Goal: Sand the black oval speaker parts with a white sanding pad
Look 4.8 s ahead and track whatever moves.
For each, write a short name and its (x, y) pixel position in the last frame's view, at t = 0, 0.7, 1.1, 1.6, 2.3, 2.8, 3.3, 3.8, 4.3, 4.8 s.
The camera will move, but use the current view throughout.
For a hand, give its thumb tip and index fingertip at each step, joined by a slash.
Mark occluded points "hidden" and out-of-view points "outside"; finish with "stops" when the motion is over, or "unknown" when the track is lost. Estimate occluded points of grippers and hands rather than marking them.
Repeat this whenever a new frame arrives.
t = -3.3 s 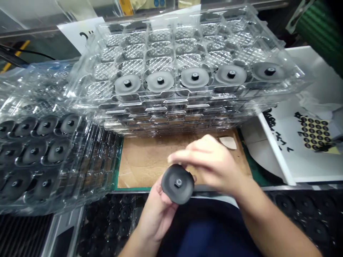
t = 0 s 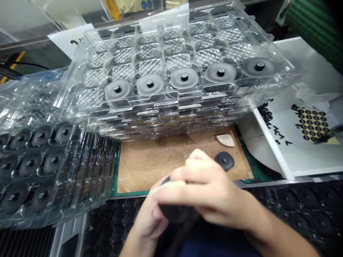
black oval speaker part: hidden (164, 188) (163, 197) (170, 208) (173, 214) (177, 208) (166, 188) (158, 174) (162, 172) (168, 184)
white sanding pad: hidden (166, 191) (161, 214) (174, 181) (159, 198) (179, 194) (169, 185) (201, 184) (192, 180) (170, 191)
right hand: (181, 193)/(160, 199) (179, 197)/(165, 184) (172, 210)/(157, 209) (184, 180)/(168, 184) (188, 199)/(165, 200) (179, 190)/(164, 196) (172, 197)/(155, 192) (198, 178)/(191, 173) (193, 176)/(186, 170) (166, 189)/(154, 187)

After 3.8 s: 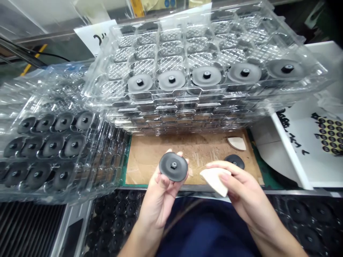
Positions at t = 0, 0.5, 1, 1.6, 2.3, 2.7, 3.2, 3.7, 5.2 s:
black oval speaker part: (174, 166) (176, 165) (181, 178) (187, 182) (194, 197) (189, 194) (190, 198) hidden (177, 180)
white sanding pad: (216, 180) (206, 176) (186, 183) (205, 194) (185, 160) (187, 167) (190, 178) hidden (193, 149)
left hand: (168, 174)/(171, 154) (169, 169)/(173, 152) (185, 177)/(184, 162) (190, 187)/(185, 161) (197, 193)/(199, 182) (171, 193)/(196, 175) (188, 206)/(192, 174) unknown
right hand: (213, 174)/(204, 169) (207, 172)/(200, 166) (183, 180)/(171, 178) (206, 192)/(192, 189) (193, 166)/(180, 164) (197, 183)/(190, 180) (192, 191)/(175, 194) (185, 183)/(170, 190) (194, 150)/(185, 146)

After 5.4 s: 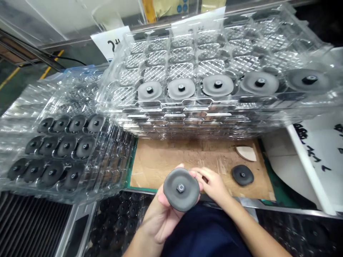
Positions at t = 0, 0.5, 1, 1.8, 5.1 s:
black oval speaker part: (181, 189) (181, 195) (182, 193) (202, 224) hidden
white sanding pad: (204, 178) (196, 161) (192, 171) stops
left hand: (164, 196)/(180, 168) (170, 206)/(180, 172) (170, 194)/(175, 163) (212, 255)/(186, 166) unknown
right hand: (197, 170)/(192, 169) (198, 163)/(187, 162) (206, 168)/(196, 168) (213, 239)/(219, 239) unknown

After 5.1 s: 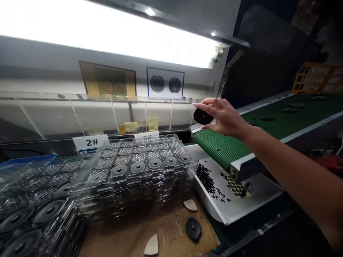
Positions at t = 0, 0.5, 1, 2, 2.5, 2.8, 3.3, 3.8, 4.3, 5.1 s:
black oval speaker part: (204, 115) hidden outside (119, 243) (123, 231) (121, 231) (125, 226) (132, 225) (143, 227) (143, 240)
white sanding pad: (152, 246) (152, 246) (152, 246) (151, 245) (137, 222) (132, 232) (138, 228) (160, 241) (142, 218) (146, 238)

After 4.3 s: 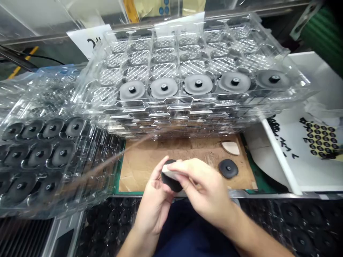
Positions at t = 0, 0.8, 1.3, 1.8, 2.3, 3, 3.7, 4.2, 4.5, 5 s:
black oval speaker part: (173, 176) (173, 184) (175, 185) (188, 189) (185, 188) (165, 175) (165, 182) (172, 180) (171, 177) (171, 176)
white sanding pad: (173, 172) (180, 198) (175, 199) (206, 183) (173, 166) (191, 167) (163, 193) (193, 189) (189, 185) (187, 210)
left hand: (169, 182)/(165, 161) (174, 183)/(173, 167) (179, 187)/(178, 171) (189, 192)/(183, 167) (177, 179)/(187, 173) (156, 178)/(161, 161) (167, 188)/(166, 163) (172, 194)/(164, 161) (176, 188)/(163, 159) (172, 177)/(164, 155)
right hand: (186, 176)/(174, 173) (170, 190)/(158, 195) (183, 193)/(169, 191) (205, 184)/(191, 182) (185, 164)/(172, 165) (190, 168)/(186, 160) (168, 187)/(154, 179) (192, 192)/(180, 187) (193, 191)/(181, 185) (190, 192)/(177, 187)

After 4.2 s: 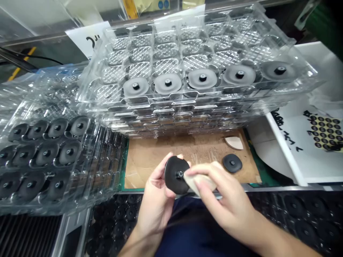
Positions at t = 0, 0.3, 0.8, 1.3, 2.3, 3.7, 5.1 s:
black oval speaker part: (178, 175) (177, 171) (177, 171) (166, 164) (184, 191) (179, 189) (167, 190)
white sanding pad: (199, 183) (196, 178) (196, 202) (198, 175) (170, 180) (166, 175) (161, 179)
left hand: (180, 187)/(169, 156) (183, 182)/(168, 155) (178, 172)/(169, 151) (161, 167)/(154, 149) (185, 181)/(184, 163) (167, 188)/(172, 160) (158, 189)/(170, 165)
right hand: (198, 185)/(186, 181) (200, 184)/(188, 179) (197, 185)/(184, 181) (195, 175)/(190, 171) (186, 171)/(171, 176) (188, 172)/(169, 175) (180, 173)/(164, 181)

